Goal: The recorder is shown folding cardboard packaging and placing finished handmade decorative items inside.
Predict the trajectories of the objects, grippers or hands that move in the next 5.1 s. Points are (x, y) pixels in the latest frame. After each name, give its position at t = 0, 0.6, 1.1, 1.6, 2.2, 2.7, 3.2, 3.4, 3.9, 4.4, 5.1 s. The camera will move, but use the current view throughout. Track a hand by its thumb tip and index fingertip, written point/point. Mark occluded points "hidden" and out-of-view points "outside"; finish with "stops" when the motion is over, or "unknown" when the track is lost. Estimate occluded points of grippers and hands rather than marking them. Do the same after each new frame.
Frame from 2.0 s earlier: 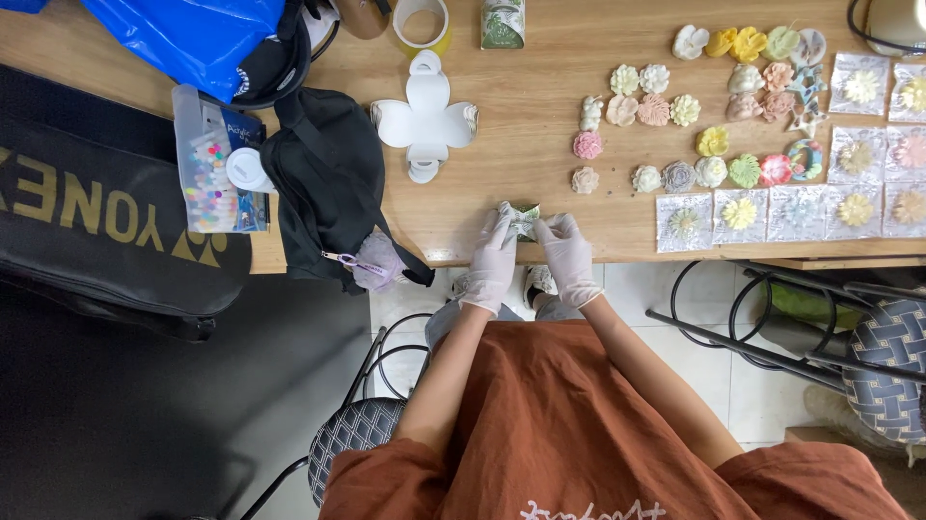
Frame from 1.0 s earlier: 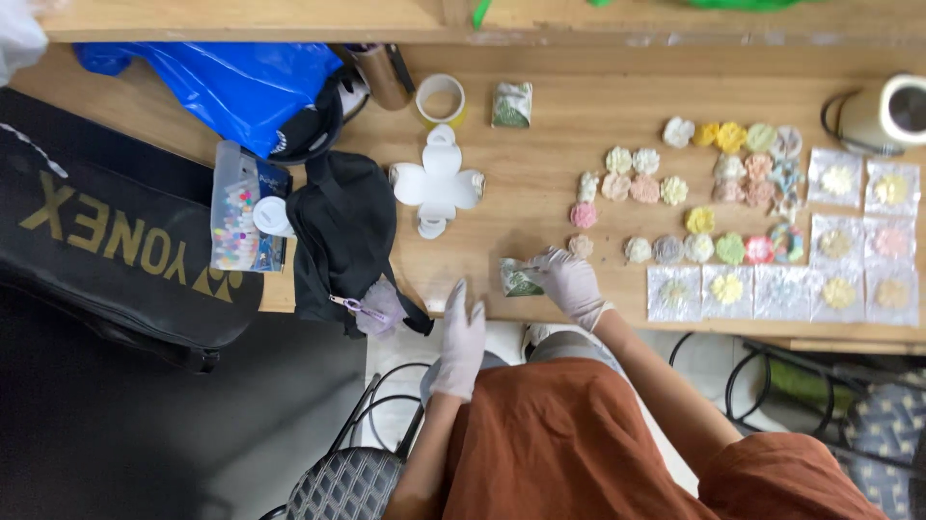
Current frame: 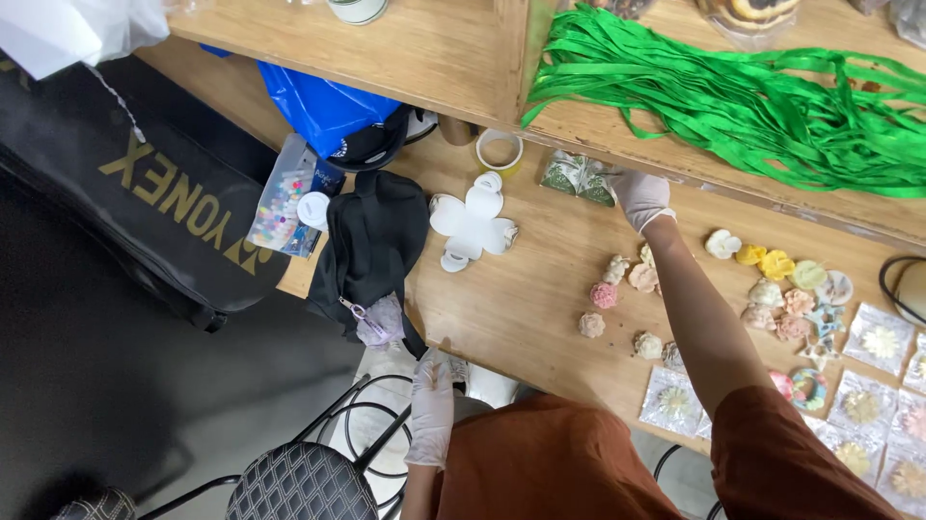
green and white folding gift box: (599, 182) (619, 187) stops
green and white folding gift box: (473, 227) (473, 227) (476, 227) (523, 254) (529, 315) (528, 316) (532, 314) (532, 314) (532, 314) (524, 309) (519, 311)
clear packet with pale green flower: (673, 400) (673, 400) (673, 400) (673, 400) (685, 415) (673, 430) (633, 417) (570, 353) (536, 305) (525, 308) (521, 314)
left hand: (446, 368)/(439, 348) (484, 305)/(476, 270) (470, 276)/(478, 258) (508, 296)/(536, 282) (507, 365)/(524, 352) (520, 378)/(537, 350) (500, 368)/(507, 339) (491, 361)/(494, 329) (480, 365)/(477, 333) (495, 357)/(498, 335) (492, 349)/(492, 336)
right hand: (612, 170)/(615, 167) (604, 265)/(610, 273) (652, 370)/(655, 366) (692, 450)/(686, 448) (687, 432)/(681, 433) (680, 428)/(673, 429) (645, 422)/(654, 410) (569, 354)/(593, 329) (535, 308)/(548, 293) (527, 319)/(515, 298) (537, 326)/(536, 291)

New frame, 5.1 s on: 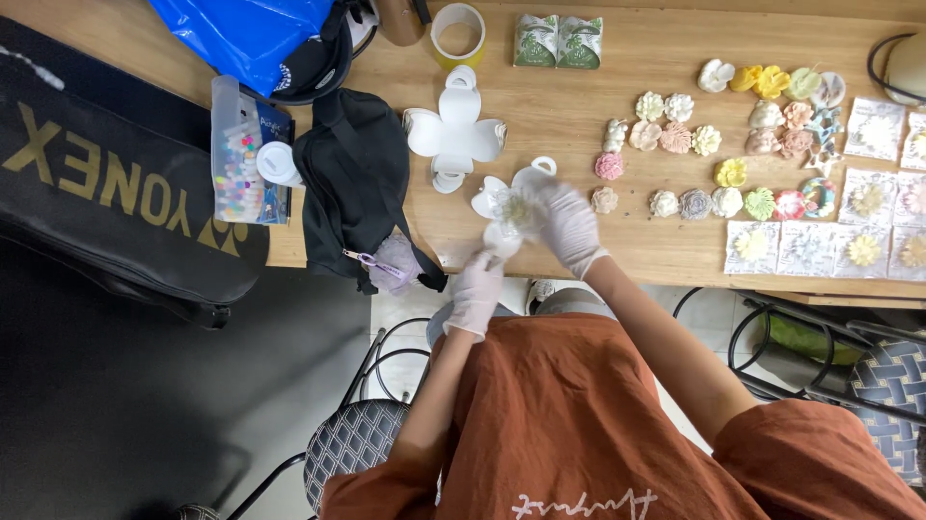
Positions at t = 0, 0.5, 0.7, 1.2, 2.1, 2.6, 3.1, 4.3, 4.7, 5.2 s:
left hand: (498, 262)/(495, 249) (484, 239)/(471, 232) (473, 223)/(466, 217) (490, 230)/(470, 218) (516, 241)/(508, 193) (518, 237)/(511, 209) (512, 233)/(505, 236) (512, 245)/(504, 210) stops
right hand: (536, 222)/(525, 186) (526, 218)/(535, 202) (532, 220)/(544, 215) (525, 224)/(543, 217) (527, 238)/(516, 216) (530, 232)/(528, 223) (541, 237)/(555, 198) (531, 226)/(530, 215) (534, 222)/(535, 204) (535, 216)/(544, 211)

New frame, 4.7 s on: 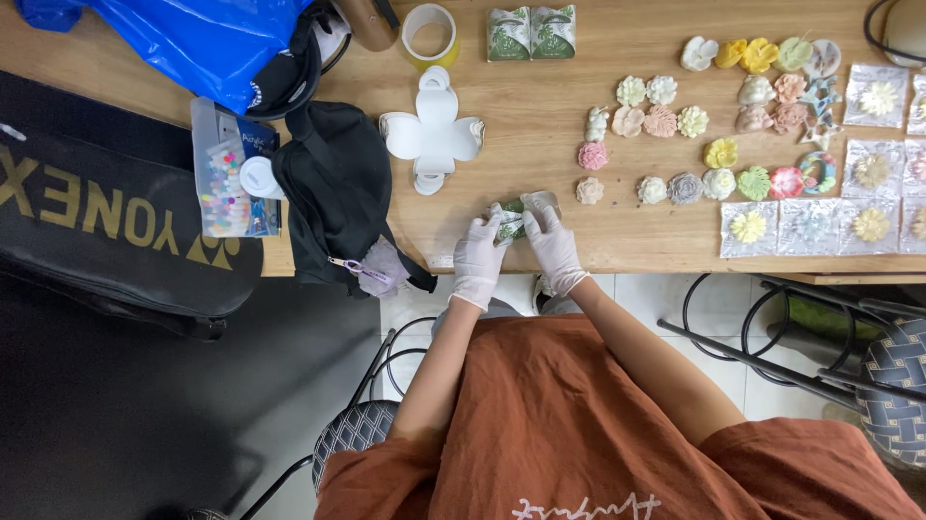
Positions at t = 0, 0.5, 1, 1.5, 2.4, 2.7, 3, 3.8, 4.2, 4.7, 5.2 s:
green and white folding gift box: (512, 221) (513, 217) (521, 233) (504, 220) (514, 220) (514, 215) (505, 216) (504, 94) (503, 83) (523, 78) (523, 78)
left hand: (509, 242)/(499, 208) (509, 237)/(496, 202) (495, 265)/(461, 235) (469, 235)/(481, 231) (504, 227)/(488, 200) (508, 227)/(490, 199) (497, 246)/(473, 222) (448, 280)/(436, 261) (438, 298)/(418, 284) (432, 249)/(411, 229) (456, 177)/(455, 159)
right hand: (525, 216)/(526, 198) (527, 210)/(536, 205) (513, 221)/(510, 212) (521, 224)/(514, 208) (523, 216)/(530, 217) (527, 214)/(535, 208) (512, 222)/(506, 212) (502, 84)/(500, 74) (498, 71)/(499, 64) (526, 72)/(531, 61) (596, 201)/(602, 194)

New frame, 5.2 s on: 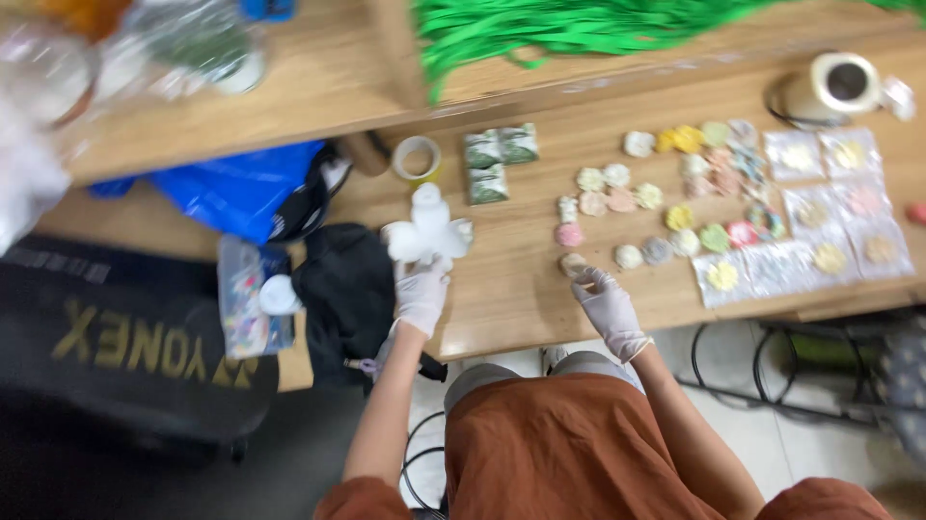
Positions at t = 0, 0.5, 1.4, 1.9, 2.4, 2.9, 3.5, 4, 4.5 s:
green and white folding gift box: (427, 238) (503, 234) (534, 280) (529, 283) (518, 286) (521, 286) (519, 286) (507, 289) (500, 292)
clear packet with yellow flower: (722, 277) (722, 277) (720, 280) (685, 283) (522, 287) (524, 286) (518, 289) (507, 288) (501, 288)
left hand: (445, 278)/(443, 263) (499, 283)/(512, 257) (532, 344)/(530, 318) (510, 337)/(492, 312) (508, 324)/(510, 327) (499, 324)/(502, 326) (489, 313)/(488, 313) (495, 306)/(484, 303) (503, 308)/(472, 278)
right hand: (573, 287)/(578, 280) (738, 313)/(742, 311) (723, 278)/(734, 293) (692, 291)/(702, 275) (523, 293)/(538, 272) (534, 299)/(539, 268) (524, 314)/(529, 294) (529, 284)/(538, 270) (512, 299)/(514, 267)

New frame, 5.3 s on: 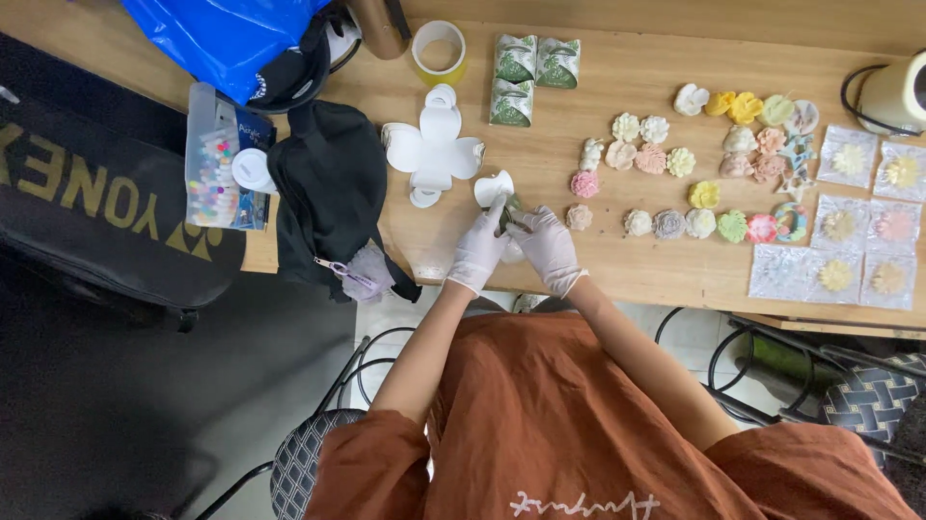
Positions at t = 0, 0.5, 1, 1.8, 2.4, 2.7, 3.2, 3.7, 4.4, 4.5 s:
green and white folding gift box: (508, 218) (508, 218) (512, 230) (514, 230) (509, 230) (515, 229) (516, 227) (516, 226) (505, 254) (506, 242)
left hand: (507, 235)/(502, 194) (509, 235)/(502, 192) (497, 232)/(499, 229) (504, 235)/(500, 234) (492, 252)/(479, 212) (504, 248)/(505, 212) (505, 243)/(507, 211) (504, 243)/(505, 211) (468, 256)/(475, 264) (458, 253)/(472, 256)
right hand: (509, 229)/(513, 215) (511, 225)/(515, 217) (521, 227)/(519, 222) (521, 238)/(515, 216) (526, 233)/(520, 217) (526, 233)/(523, 219) (529, 231)/(525, 217) (530, 222)/(538, 208) (534, 216)/(523, 212) (533, 223)/(516, 208)

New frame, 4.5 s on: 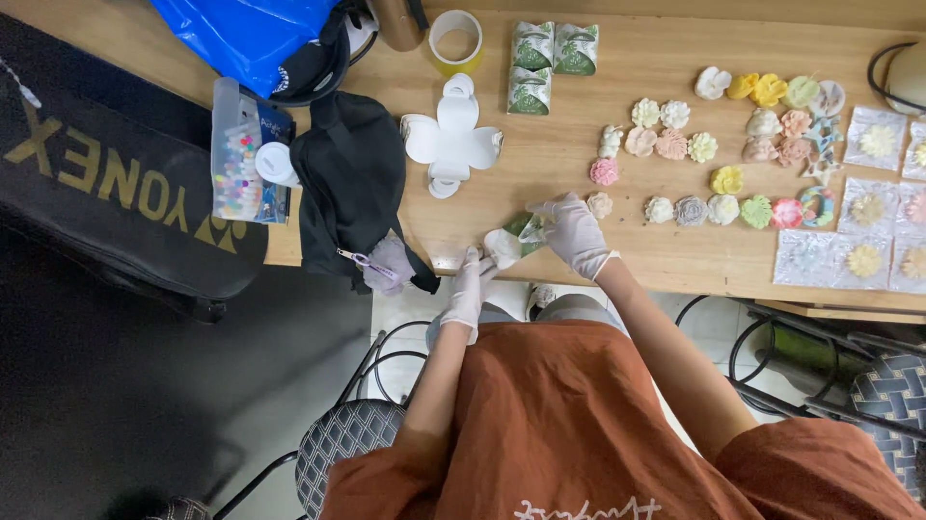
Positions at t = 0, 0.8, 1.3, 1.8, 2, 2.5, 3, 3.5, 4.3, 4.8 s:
green and white folding gift box: (521, 237) (524, 236) (525, 232) (526, 217) (563, 138) (557, 99) (564, 104) stops
green and white folding gift box: (453, 143) (453, 143) (453, 143) (453, 143) (453, 143) (453, 143) (453, 143) (453, 142) (559, 206) (577, 202)
clear packet with pale blue flower: (805, 259) (805, 259) (805, 259) (805, 259) (805, 259) (805, 259) (805, 259) (805, 259) (805, 259) (828, 254)
left hand: (472, 249)/(486, 252) (512, 239)/(504, 212) (522, 241)/(507, 215) (495, 249)/(477, 226) (470, 260)/(455, 241) (463, 268)/(452, 250) (470, 218)/(453, 182) (461, 184)/(462, 175) (534, 249)/(546, 232) (546, 269)/(551, 237)
right hand: (548, 218)/(530, 203) (540, 230)/(539, 217) (542, 231)/(549, 232) (538, 215)/(533, 204) (575, 133)/(575, 121) (562, 80)/(565, 76) (576, 110)/(580, 96) (631, 181)/(636, 162) (847, 277)/(834, 284) (832, 248)/(852, 277)

